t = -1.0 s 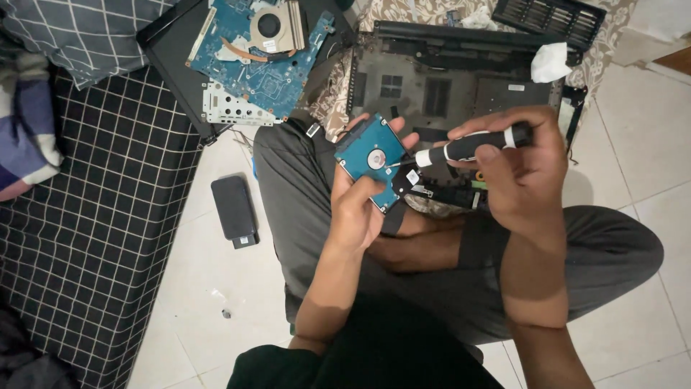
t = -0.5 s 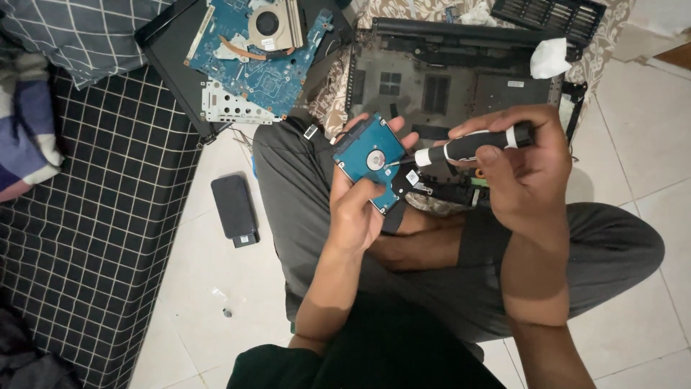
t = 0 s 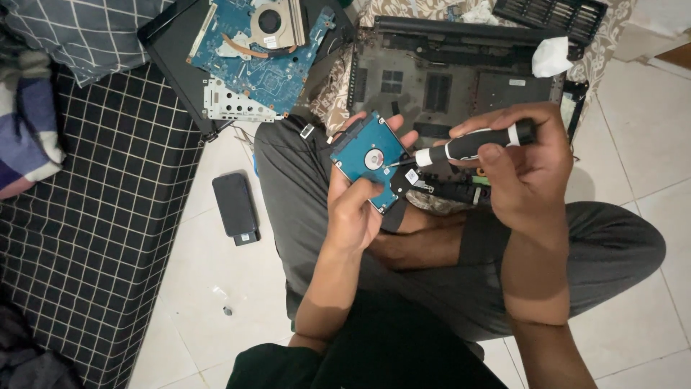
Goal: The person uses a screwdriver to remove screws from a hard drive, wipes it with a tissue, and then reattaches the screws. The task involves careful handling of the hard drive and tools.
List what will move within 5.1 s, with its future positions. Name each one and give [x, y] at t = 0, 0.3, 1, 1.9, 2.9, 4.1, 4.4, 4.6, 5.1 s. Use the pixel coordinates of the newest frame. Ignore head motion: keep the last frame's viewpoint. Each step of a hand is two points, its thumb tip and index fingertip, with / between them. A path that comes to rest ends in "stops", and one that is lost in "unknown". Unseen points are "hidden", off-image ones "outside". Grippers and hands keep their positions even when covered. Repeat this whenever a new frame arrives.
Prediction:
hard drive with blue circuit board: [374, 162] [373, 162] [365, 158] [363, 155] [356, 156] [373, 159] stops
black and white screwdriver: [466, 146] [465, 147] [452, 155] [435, 177] [427, 186] [437, 189] [440, 185] [435, 188] [431, 189]
left hand: [382, 189]/[366, 118] [383, 190]/[367, 119] [376, 172]/[355, 119] [369, 169]/[356, 131] [355, 156]/[345, 127] [347, 174]/[364, 131] stops
right hand: [484, 145]/[497, 124] [483, 146]/[499, 126] [458, 159]/[486, 142] [433, 187]/[426, 169] [423, 184]/[430, 176] [427, 192]/[446, 187] [433, 184]/[449, 174] [423, 194]/[449, 189] [423, 201]/[442, 190]

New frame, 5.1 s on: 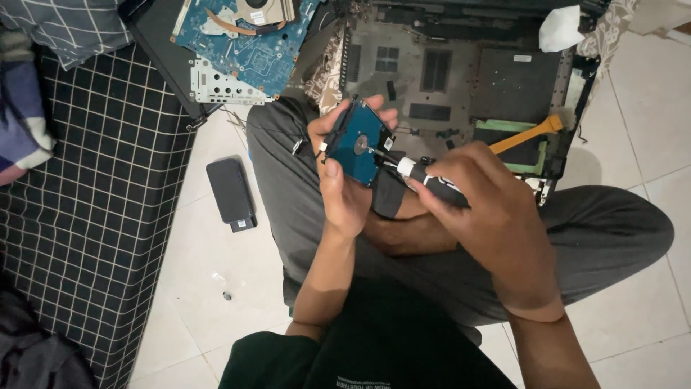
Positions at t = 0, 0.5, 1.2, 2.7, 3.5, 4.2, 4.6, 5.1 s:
hard drive with blue circuit board: [358, 143] [358, 144] [355, 153] [354, 157] [354, 157] [348, 162] [352, 165] [370, 164]
black and white screwdriver: [424, 176] [425, 180] [431, 177] [433, 177] [425, 181] [424, 181] [428, 183] [423, 200]
left hand: [335, 163]/[349, 113] [360, 151]/[350, 113] [368, 162]/[345, 126] [369, 158]/[353, 136] [367, 159]/[349, 138] [359, 164]/[337, 141] [366, 168]/[345, 148] [380, 169]/[375, 142]
right hand: [416, 188]/[435, 177] [404, 196]/[431, 178] [431, 173]/[442, 179] [432, 178]/[438, 173] [420, 194]/[431, 165] [415, 186]/[437, 179] [430, 199]/[423, 162] [430, 218]/[389, 170]

